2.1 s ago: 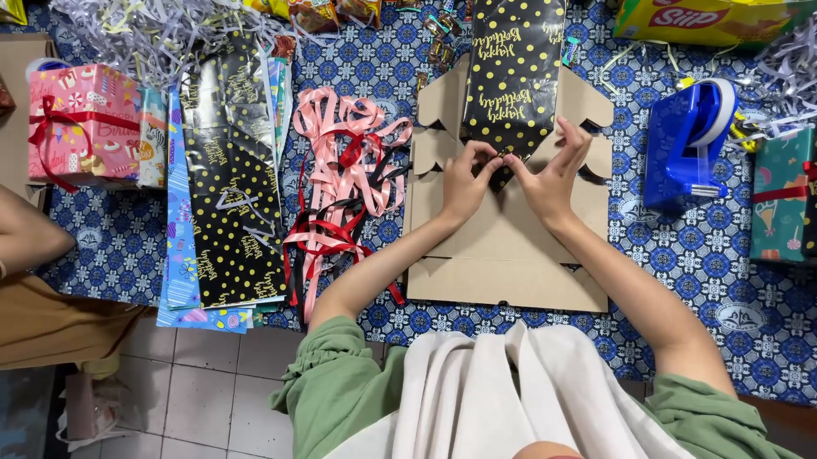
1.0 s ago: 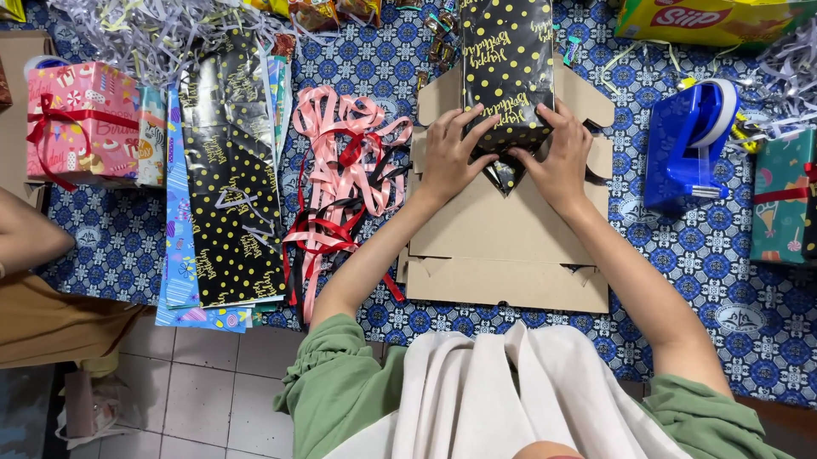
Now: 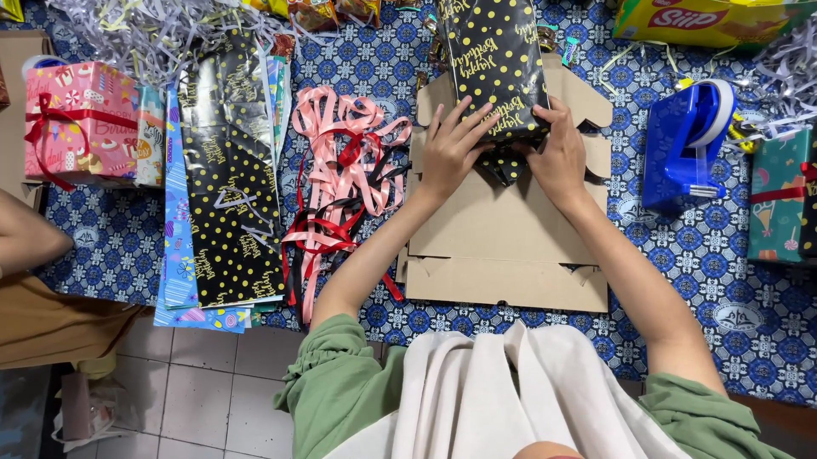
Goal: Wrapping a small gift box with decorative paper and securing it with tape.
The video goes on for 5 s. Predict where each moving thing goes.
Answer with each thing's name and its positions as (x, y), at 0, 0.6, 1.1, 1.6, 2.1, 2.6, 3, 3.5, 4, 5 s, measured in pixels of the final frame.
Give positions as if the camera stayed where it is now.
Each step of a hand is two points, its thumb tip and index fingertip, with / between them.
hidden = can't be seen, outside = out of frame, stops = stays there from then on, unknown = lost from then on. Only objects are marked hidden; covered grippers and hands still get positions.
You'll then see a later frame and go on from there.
gift box in black polka-dot birthday paper: (495, 74) (496, 73) (495, 74) (482, 73) (483, 73) (482, 75) (483, 76) (482, 76) (509, 82) (521, 85)
left hand: (493, 141)/(499, 114) (498, 142)/(499, 115) (499, 140)/(498, 114) (485, 135)/(487, 109) (485, 133)/(485, 106) (485, 133)/(484, 105) (486, 134)/(485, 105) (486, 135)/(485, 107) (496, 153)/(503, 128) (510, 167)/(517, 158)
right hand: (517, 146)/(540, 114) (513, 143)/(540, 108) (513, 145)/(536, 109) (508, 178)/(504, 173) (497, 178)/(496, 173) (498, 179)/(493, 174) (501, 171)/(501, 170) (500, 171)/(505, 180) (501, 177)/(498, 187) (526, 142)/(549, 138)

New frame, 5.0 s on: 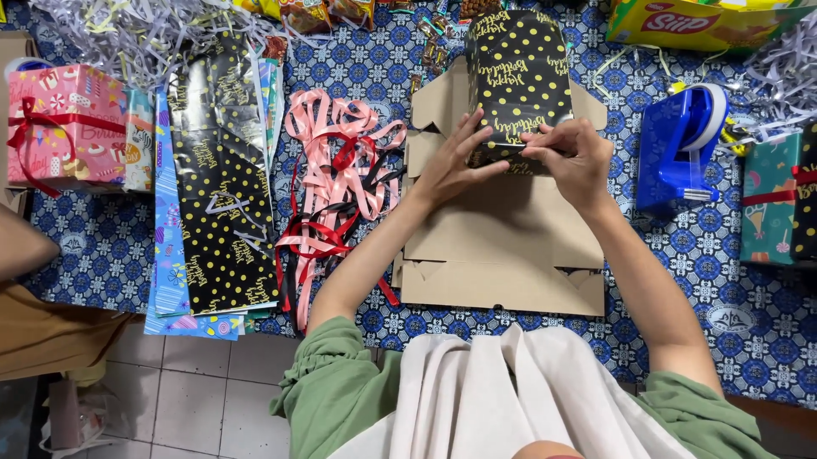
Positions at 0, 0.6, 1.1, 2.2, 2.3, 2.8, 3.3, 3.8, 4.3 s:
gift box in black polka-dot birthday paper: (517, 89) (507, 94) (508, 95) (513, 107) (514, 108) (517, 109) (521, 110) (519, 108) (518, 104)
left hand: (506, 170)/(513, 162) (485, 152)/(494, 144) (489, 157)/(502, 154) (492, 165)/(513, 164) (493, 167)/(513, 170) (503, 180)/(519, 181) (504, 184)/(522, 186) (491, 176)/(513, 172) (498, 169)/(505, 169)
right hand: (523, 146)/(545, 142) (530, 183)/(538, 105) (512, 161)/(542, 128) (524, 142)/(544, 148) (523, 143)/(543, 150) (523, 155)/(539, 145) (533, 158)/(545, 142) (527, 155)/(529, 145) (524, 147)/(533, 147)

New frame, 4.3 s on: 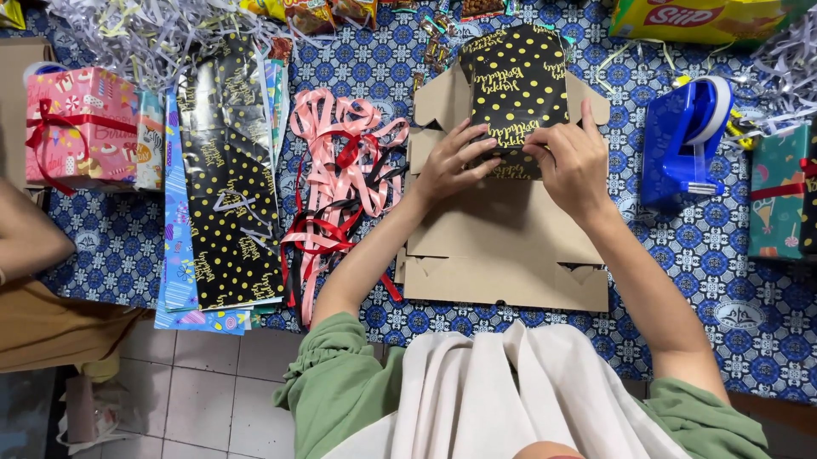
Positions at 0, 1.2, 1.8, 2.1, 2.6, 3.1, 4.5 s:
piece of clear tape: hidden hidden hidden hidden (708, 178) (693, 201) (550, 153)
left hand: (496, 164)/(503, 164) (507, 170)/(519, 173) (501, 165)/(512, 167) stops
right hand: (522, 142)/(531, 142) (529, 155)/(551, 109) (711, 154)/(711, 159) (721, 169)/(707, 173) (714, 191)/(711, 196) (683, 203)/(682, 207) (548, 173)/(553, 132)

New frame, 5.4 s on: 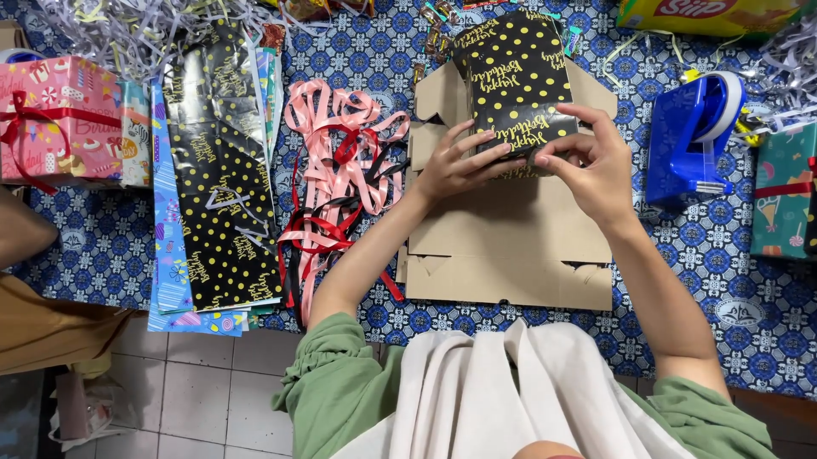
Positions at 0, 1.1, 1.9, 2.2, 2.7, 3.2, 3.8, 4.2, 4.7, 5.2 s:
gift box in black polka-dot birthday paper: (517, 92) (516, 93) (516, 93) (518, 94) (518, 94) (519, 94) (532, 77) (551, 65) (521, 66) (552, 81)
left hand: (489, 184)/(521, 163) (499, 170)/(523, 165) (512, 167)/(523, 166) (513, 167)/(526, 172) (514, 170)/(526, 174) (515, 172)/(527, 175) (456, 127)/(480, 95) (509, 172)/(492, 97) (485, 137)/(471, 92) (492, 144)/(476, 104)
right hand: (537, 159)/(559, 106) (535, 147)/(562, 122) (531, 146)/(564, 123) (536, 151)/(563, 115) (538, 151)/(564, 110) (540, 144)/(563, 111) (539, 130)/(563, 98) (549, 124)/(598, 75) (544, 131)/(581, 99) (550, 142)/(571, 117)

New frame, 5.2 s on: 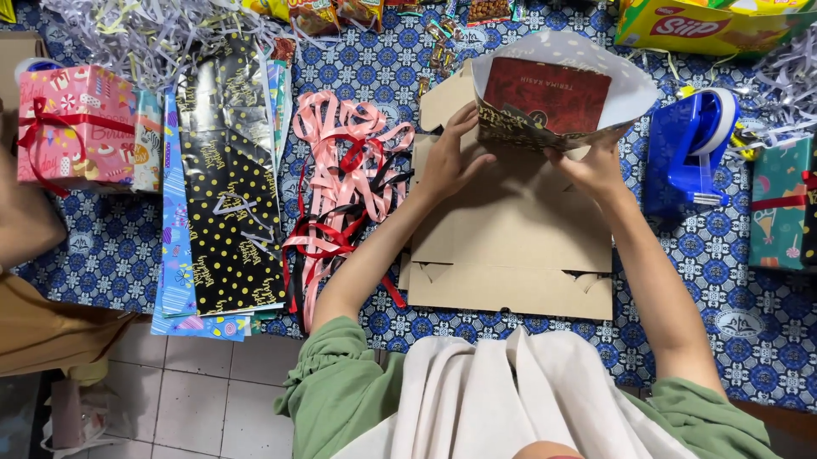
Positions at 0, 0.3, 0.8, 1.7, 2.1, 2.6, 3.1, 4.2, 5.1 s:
gift box in black polka-dot birthday paper: (551, 96) (539, 138) (532, 133) (527, 118) (524, 120) (524, 112) (523, 112) (515, 111) (509, 106)
left hand: (494, 154)/(478, 116) (501, 173)/(475, 115) (501, 161)/(486, 121) (509, 164)/(497, 128) (508, 166)/(499, 136) (491, 145)/(481, 110) (490, 149)/(468, 123) (484, 152)/(466, 90) (501, 156)/(474, 106)
right hand: (549, 153)/(570, 130) (554, 149)/(584, 115) (616, 122)/(608, 104) (504, 204)/(518, 199) (499, 189)/(503, 180) (516, 198)/(502, 189) (577, 135)/(593, 88) (559, 153)/(563, 101) (526, 158)/(562, 90)

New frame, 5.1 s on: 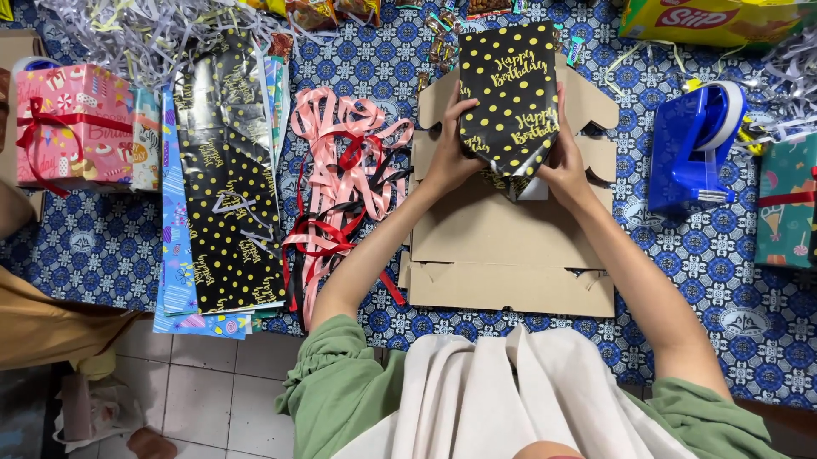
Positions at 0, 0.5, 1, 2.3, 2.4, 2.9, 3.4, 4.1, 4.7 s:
gift box in black polka-dot birthday paper: (509, 102) (506, 99) (511, 103) (516, 89) (518, 88) (509, 88) stops
left hand: (501, 153)/(474, 102) (501, 148)/(471, 102) (506, 155)/(479, 104) (489, 180)/(486, 157) (505, 181)/(497, 165) (486, 180)/(482, 164) (490, 182)/(488, 173) (490, 191)/(490, 181) (489, 192)/(490, 182)
right hand: (526, 156)/(563, 86) (529, 148)/(556, 88) (512, 147)/(558, 96) (531, 136)/(607, 101) (528, 135)/(605, 101) (540, 171)/(535, 153) (521, 186)/(513, 176) (531, 182)/(509, 178) (539, 181)/(532, 165)

